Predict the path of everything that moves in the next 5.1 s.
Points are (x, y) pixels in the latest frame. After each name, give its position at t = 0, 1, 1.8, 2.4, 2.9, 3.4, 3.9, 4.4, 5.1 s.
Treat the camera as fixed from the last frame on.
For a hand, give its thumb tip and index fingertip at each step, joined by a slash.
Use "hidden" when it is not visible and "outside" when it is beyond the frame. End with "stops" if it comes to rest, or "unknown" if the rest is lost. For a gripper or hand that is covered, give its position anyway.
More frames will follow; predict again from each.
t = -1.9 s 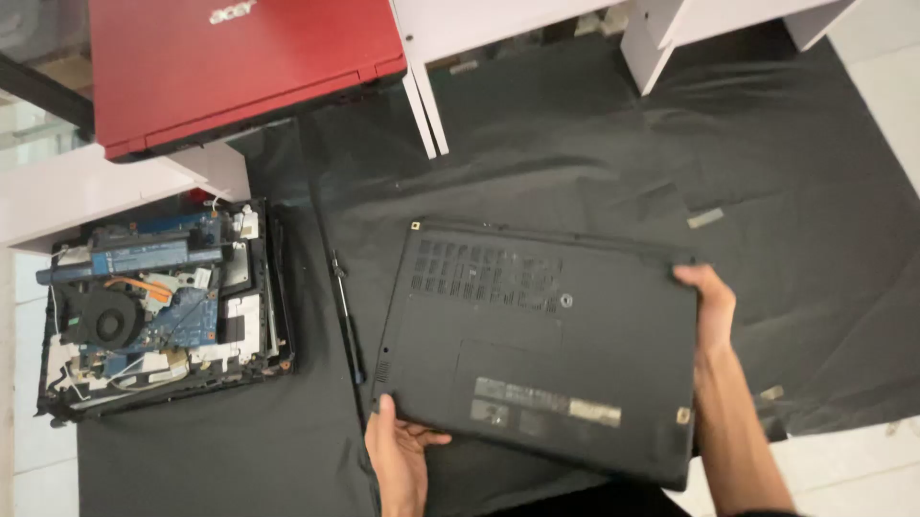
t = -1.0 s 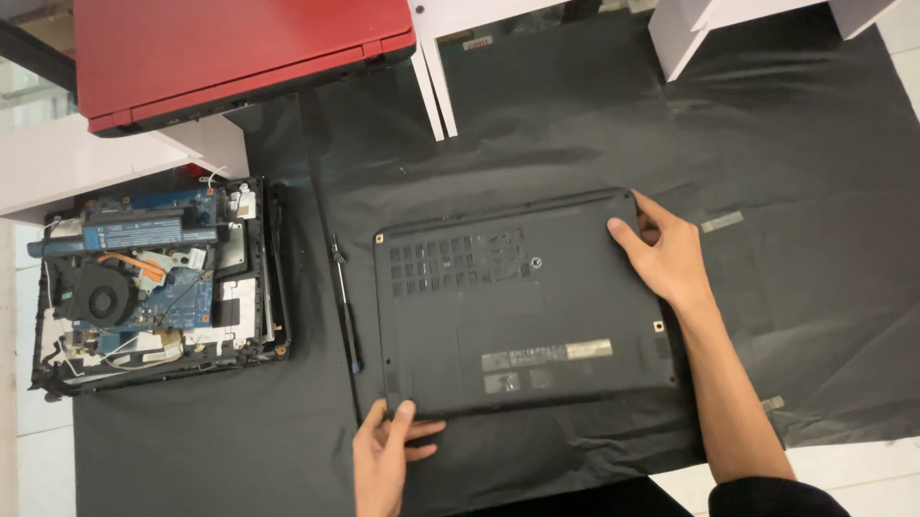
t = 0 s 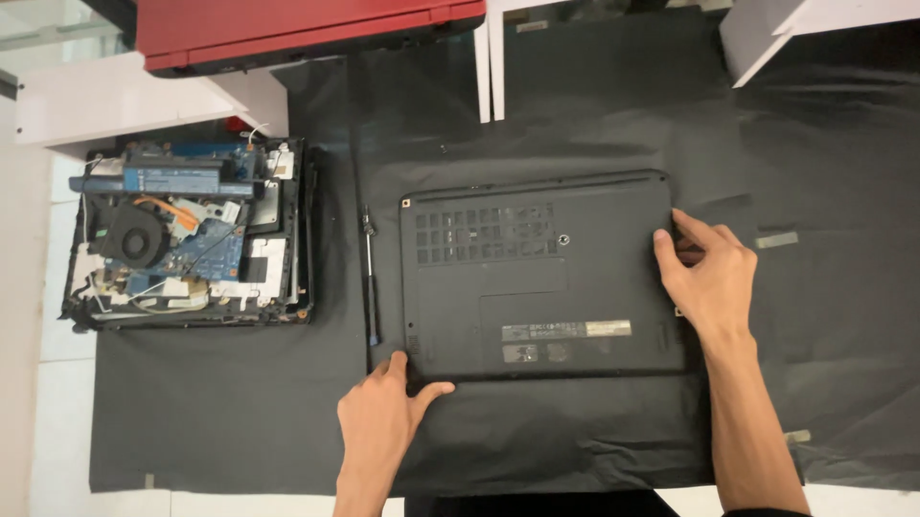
screwdriver with black handle: (369, 279) (342, 264) (354, 152) (404, 177) (410, 181) (412, 180) (413, 177) (418, 175) (423, 232)
left hand: (451, 385)/(398, 364) (334, 284)/(329, 285) (340, 152)/(332, 153) (381, 168)/(377, 165) (387, 169)/(383, 165) (387, 169)/(384, 168) (393, 164)/(383, 163) (398, 165)/(387, 165) (422, 223)/(400, 230)
right hand: (661, 234)/(677, 211) (488, 233)/(483, 183) (496, 235)/(492, 186) (504, 208)/(502, 185) (505, 203)/(503, 195) (514, 197)/(516, 200) (511, 205)/(512, 193) (510, 203)/(508, 196) (513, 186)/(508, 186)

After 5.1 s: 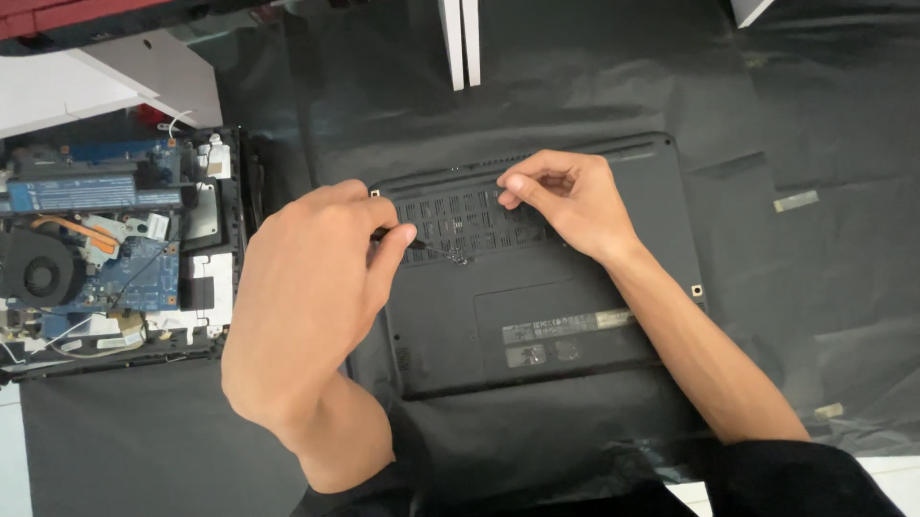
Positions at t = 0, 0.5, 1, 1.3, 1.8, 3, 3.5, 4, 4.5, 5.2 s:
screwdriver with black handle: (410, 243) (453, 257) (465, 258) (473, 259) (477, 259) hidden hidden hidden hidden (433, 216)
left hand: (408, 235)/(381, 243) (447, 268)/(413, 283) (456, 289)/(466, 268) (456, 261)/(419, 260) (454, 267)/(422, 262) (459, 271)/(475, 241) (478, 269)/(480, 247) (497, 281)/(450, 249) (482, 278)/(490, 262) (413, 214)/(387, 214)
right hand: (512, 181)/(506, 181) (514, 181)/(508, 183) (518, 187)/(511, 186) (516, 187)/(511, 188) (514, 189)/(509, 190) (510, 201)/(508, 197) (510, 204)/(508, 198) (509, 205)/(511, 199) (514, 205)/(514, 198) (517, 196)/(511, 202)

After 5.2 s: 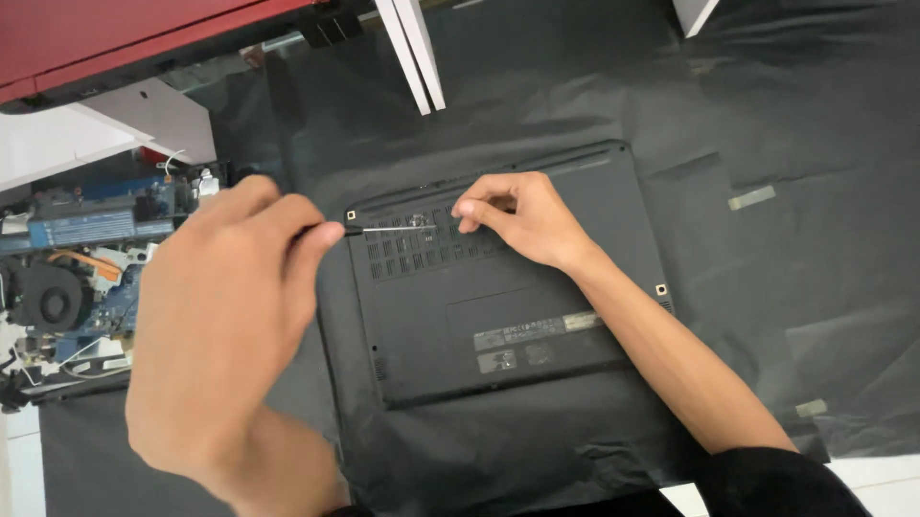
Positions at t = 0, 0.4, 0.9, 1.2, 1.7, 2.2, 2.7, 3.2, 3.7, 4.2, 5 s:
screwdriver with black handle: (354, 230) (337, 233) (327, 233) stops
left hand: (332, 229)/(311, 231) (315, 239)/(298, 235) (304, 231)/(293, 235) (307, 234)/(293, 235) (309, 235)/(295, 234) (307, 232)/(290, 232) (309, 239)/(293, 237) (309, 241)/(292, 236) (303, 239)/(288, 240) stops
right hand: (463, 206)/(459, 212) (451, 231)/(455, 226) (455, 228)/(452, 226) (454, 231)/(457, 228) (456, 232)/(458, 227) (464, 217)/(458, 214) (464, 240)/(472, 221) (464, 240)/(470, 222) (464, 235)/(466, 221) (466, 232)/(462, 219) (464, 218)/(464, 216)

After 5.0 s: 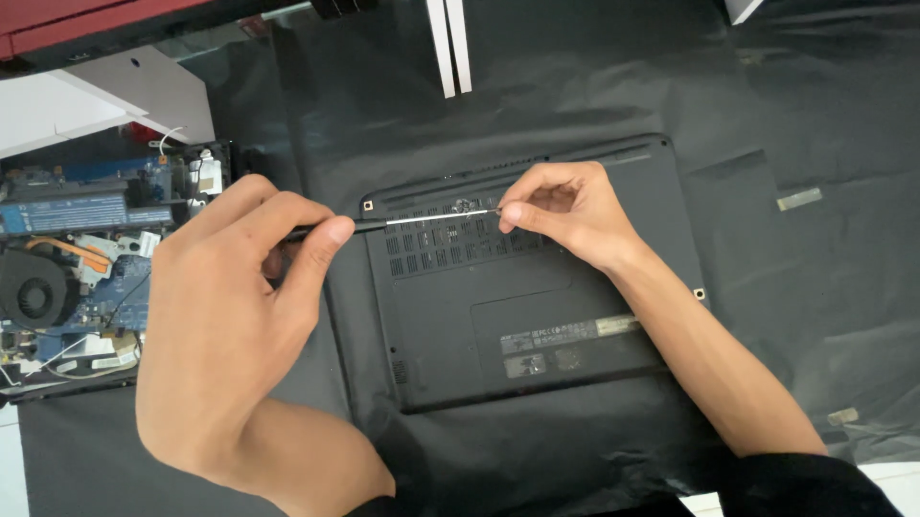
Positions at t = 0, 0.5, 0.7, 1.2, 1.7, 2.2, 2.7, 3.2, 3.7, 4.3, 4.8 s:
screwdriver with black handle: (372, 224) (362, 239) (322, 279) (326, 287) (358, 278) (366, 267) (366, 265) (366, 265) (360, 264) (369, 273) (383, 279)
left hand: (347, 225)/(324, 225) (335, 242)/(313, 240) (304, 279)/(286, 277) (312, 284)/(296, 291) (345, 281)/(319, 289) (348, 262)/(332, 257) (348, 259)/(331, 255) (350, 257)/(332, 253) (340, 257)/(325, 256) (356, 277)/(346, 265) (372, 280)/(359, 274)
right hand: (508, 210)/(508, 207) (501, 220)/(498, 211) (501, 219)/(496, 211) (495, 219)/(492, 210) (493, 228)/(489, 217) (479, 262)/(466, 248) (479, 264)/(471, 252) (479, 265)/(471, 253) (479, 260)/(473, 251) (480, 266)/(475, 258) (472, 276)/(470, 270)

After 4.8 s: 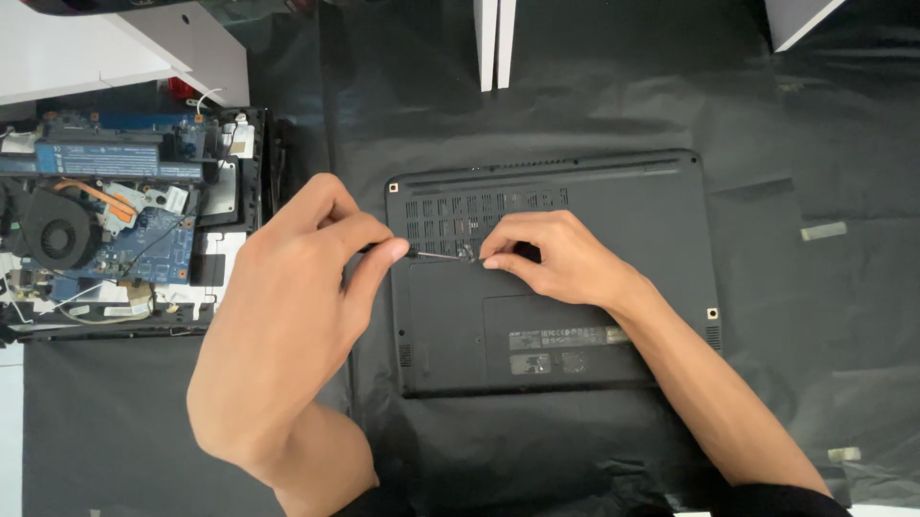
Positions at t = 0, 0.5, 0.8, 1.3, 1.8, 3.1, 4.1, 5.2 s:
screwdriver with black handle: (410, 253) (357, 262) (354, 260) (371, 266) hidden (398, 261) (396, 267) hidden
left hand: (399, 252)/(387, 246) (345, 255)/(327, 258) (343, 250)/(328, 253) (367, 257)/(340, 271) (349, 302)/(363, 276) (385, 259)/(345, 259) (382, 270)/(332, 273) (349, 283)/(357, 264)
right hand: (489, 264)/(487, 259) (493, 260)/(488, 251) (492, 261)/(487, 249) (491, 261)/(488, 249) (491, 260)/(486, 248) (489, 259)/(484, 249) (494, 252)/(480, 244) (489, 247)/(490, 239)

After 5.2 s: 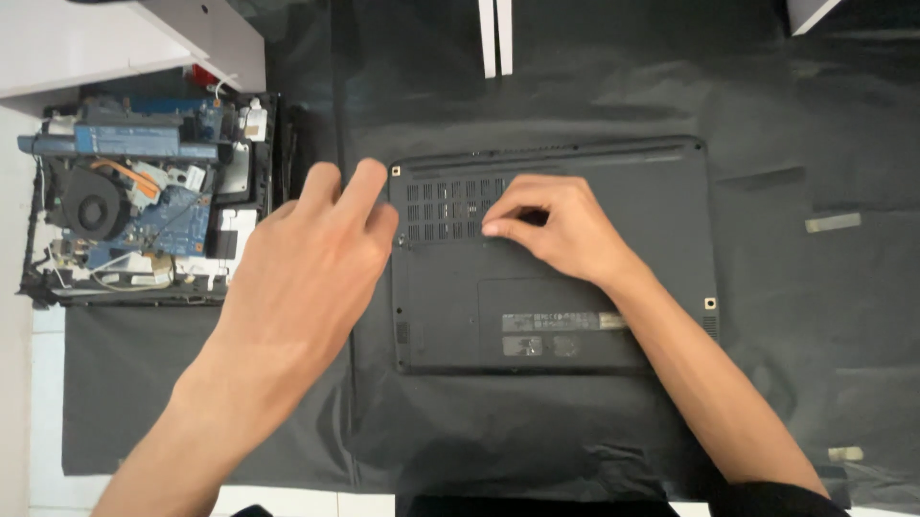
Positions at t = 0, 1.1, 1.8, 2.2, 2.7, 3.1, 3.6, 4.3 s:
screwdriver with black handle: hidden (398, 155) (410, 151) (423, 152) (507, 209) (540, 217) (590, 222) hidden
left hand: (346, 257)/(354, 238) (377, 158)/(364, 144) (392, 155)/(376, 142) (405, 159)/(382, 145) (491, 211)/(475, 205) (529, 216)/(501, 219) (576, 230)/(547, 225) (585, 253)/(613, 225)
right hand: (488, 225)/(489, 218) (533, 166)/(535, 155) (539, 158)/(538, 147) (542, 154)/(538, 145) (623, 97)/(564, 112) (625, 100)/(580, 110) (627, 97)/(585, 110) (631, 99)/(589, 113)

